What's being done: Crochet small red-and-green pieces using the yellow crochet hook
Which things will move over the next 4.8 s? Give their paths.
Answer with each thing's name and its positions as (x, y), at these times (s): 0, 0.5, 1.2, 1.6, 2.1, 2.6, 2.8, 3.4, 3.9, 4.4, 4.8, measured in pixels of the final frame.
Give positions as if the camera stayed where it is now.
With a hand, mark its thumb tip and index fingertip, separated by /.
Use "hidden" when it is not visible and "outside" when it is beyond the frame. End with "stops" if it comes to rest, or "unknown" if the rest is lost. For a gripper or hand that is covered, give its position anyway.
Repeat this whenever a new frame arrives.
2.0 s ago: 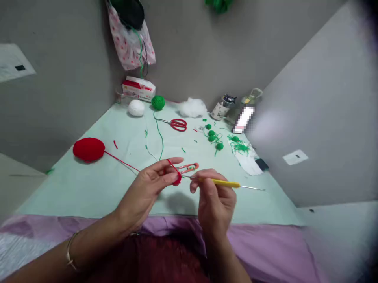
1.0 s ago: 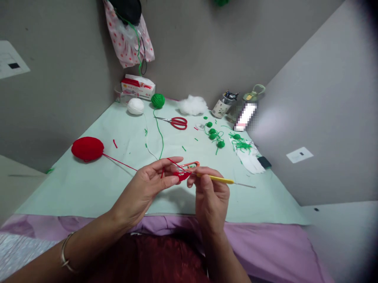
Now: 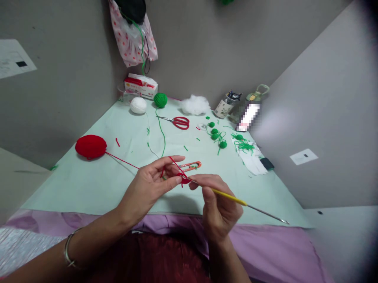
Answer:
yellow crochet hook: (229, 197) (227, 198) (222, 192) (219, 196) (232, 187) (230, 184) (225, 179) (233, 194) (218, 181) (243, 190) (235, 189)
small red crochet piece: (185, 180) (184, 181) (183, 184) (185, 180) (183, 180) (184, 184) (183, 188) (179, 175) (187, 182) (182, 179) (184, 180)
left hand: (185, 176)/(185, 159) (184, 178)/(184, 158) (186, 183)/(187, 160) (187, 176)/(185, 157) (185, 175)/(186, 156) (190, 184)/(190, 158) (189, 186)/(196, 168) (186, 171)/(187, 158) (193, 180)/(189, 159) (186, 172)/(187, 159) (188, 174)/(189, 161)
right hand: (204, 187)/(197, 183) (202, 188)/(195, 185) (198, 186)/(191, 185) (195, 185)/(191, 180) (212, 181)/(207, 180) (210, 180)/(203, 180) (216, 175)/(208, 179) (207, 184)/(200, 178) (199, 176)/(193, 173) (222, 180)/(213, 178) (214, 181)/(205, 179)

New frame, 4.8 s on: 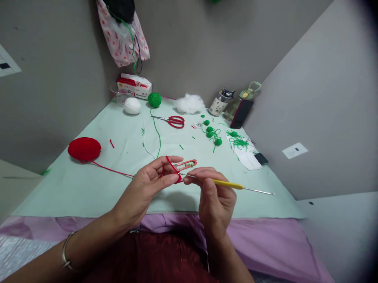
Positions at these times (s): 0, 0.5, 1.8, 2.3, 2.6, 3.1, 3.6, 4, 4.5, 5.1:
yellow crochet hook: (227, 184) (226, 184) (214, 178) (212, 183) (206, 176) (209, 156) (205, 156) (192, 149) (182, 159) (171, 154)
small red crochet piece: (178, 178) (178, 182) (188, 177) (185, 172) (183, 164) (187, 151) (189, 154) (185, 150) (181, 146) (176, 141)
left hand: (182, 171)/(183, 159) (182, 176)/(181, 153) (180, 161)/(181, 149) (185, 176)/(184, 151) (181, 164)/(183, 144) (184, 149)/(184, 158) (181, 151)/(177, 158) (189, 138)/(183, 133) (187, 147)/(180, 147) (180, 143)/(177, 143)
right hand: (207, 177)/(197, 176) (205, 178)/(194, 180) (189, 176)/(195, 175) (186, 173)/(185, 172) (184, 167)/(184, 167) (189, 154)/(187, 153) (191, 154)/(190, 153) (191, 142)/(186, 143) (183, 143)/(175, 138) (183, 146)/(182, 145)

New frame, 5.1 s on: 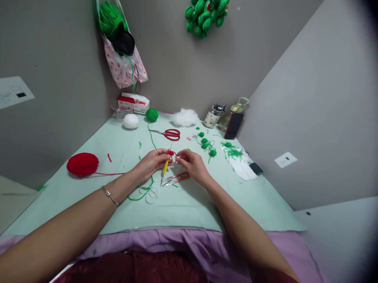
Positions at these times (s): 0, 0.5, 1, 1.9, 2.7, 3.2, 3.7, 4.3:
yellow crochet hook: (165, 167) (166, 168) hidden hidden (167, 168) hidden hidden (157, 172)
small red crochet piece: (171, 153) (172, 155) (174, 155) (170, 159) (175, 162) (174, 164) (175, 164) (172, 161)
left hand: (174, 156)/(172, 156) (175, 157)/(172, 155) (174, 159)/(174, 158) (177, 159)/(177, 158) (175, 160)/(174, 163) (174, 161)/(173, 165) (173, 164)/(173, 165) (177, 160)/(173, 163)
right hand: (177, 158)/(177, 158) (178, 156)/(176, 157) (178, 154)/(177, 158) (174, 162)/(169, 163) (176, 158)/(175, 161) (175, 161)/(173, 165) (175, 163)/(172, 168) (176, 161)/(177, 162)

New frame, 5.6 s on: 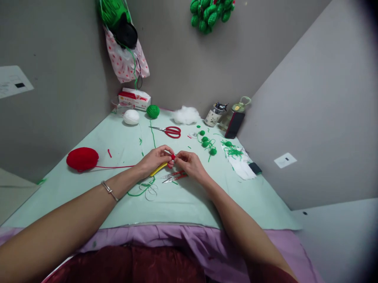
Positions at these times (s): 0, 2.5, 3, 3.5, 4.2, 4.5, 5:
yellow crochet hook: (159, 169) (156, 165) (161, 167) (165, 168) (200, 159) (205, 163) (212, 143)
small red crochet piece: (172, 157) (168, 151) (168, 151) (168, 152) (175, 152) (175, 151) (192, 144)
orange thread snips: (175, 177) (179, 160) (183, 152) (188, 155) stops
left hand: (175, 159)/(173, 155) (168, 147)/(170, 145) unknown
right hand: (175, 159)/(175, 163) (178, 156)/(177, 168) (181, 152)/(180, 158) (167, 162)/(161, 164) (181, 154)/(178, 153) (184, 156)/(178, 153) (202, 138)/(197, 142)

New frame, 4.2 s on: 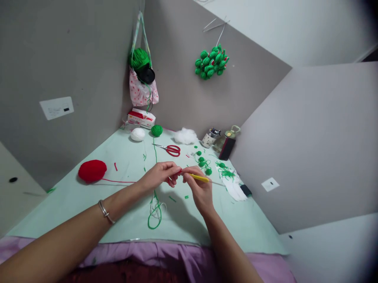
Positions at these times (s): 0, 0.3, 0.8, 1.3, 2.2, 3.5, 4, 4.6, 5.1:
yellow crochet hook: (200, 178) (205, 183) (210, 166) (207, 160) (196, 175) (193, 158) (192, 161) (195, 161) (195, 159)
small red crochet piece: (180, 171) (181, 171) (194, 165) (194, 161) hidden (179, 155) (179, 159) stops
left hand: (184, 168)/(179, 176) (186, 167)/(179, 180) (173, 150)/(173, 147) (179, 149)/(180, 144) (182, 176)/(181, 178) (178, 152)/(182, 156) (179, 157)/(178, 154) (181, 156)/(179, 149) (180, 154)/(179, 153)
right hand: (185, 173)/(182, 172) (189, 175)/(184, 172) (203, 161)/(198, 164) (196, 158)/(198, 159) (193, 177)/(189, 186) (187, 157)/(182, 156) (184, 158)/(180, 157) (181, 158)/(181, 156) (180, 157)/(184, 157)

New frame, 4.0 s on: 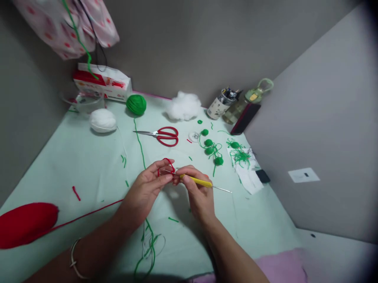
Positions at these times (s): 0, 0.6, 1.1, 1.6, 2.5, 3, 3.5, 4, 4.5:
yellow crochet hook: (198, 182) (211, 216) (210, 213) (212, 207) (202, 191) (201, 193) (207, 192) (237, 219) (281, 259)
small red crochet piece: (175, 176) (175, 206) (173, 208) (175, 196) (171, 185) (172, 187) (176, 191) (267, 277) outside
left hand: (174, 173)/(173, 162) (177, 207)/(171, 173) (174, 206)/(173, 179) (176, 198)/(168, 163) (171, 181)/(172, 168) (174, 186)/(170, 163) (175, 193)/(163, 154) (112, 191)/(113, 192) (137, 230)/(139, 237)
right hand: (183, 175)/(177, 173) (179, 203)/(178, 203) (176, 209)/(184, 204) (178, 194)/(184, 195) (175, 186)/(182, 185) (174, 189)/(179, 184) (182, 187)/(180, 185) (280, 273)/(282, 267) outside

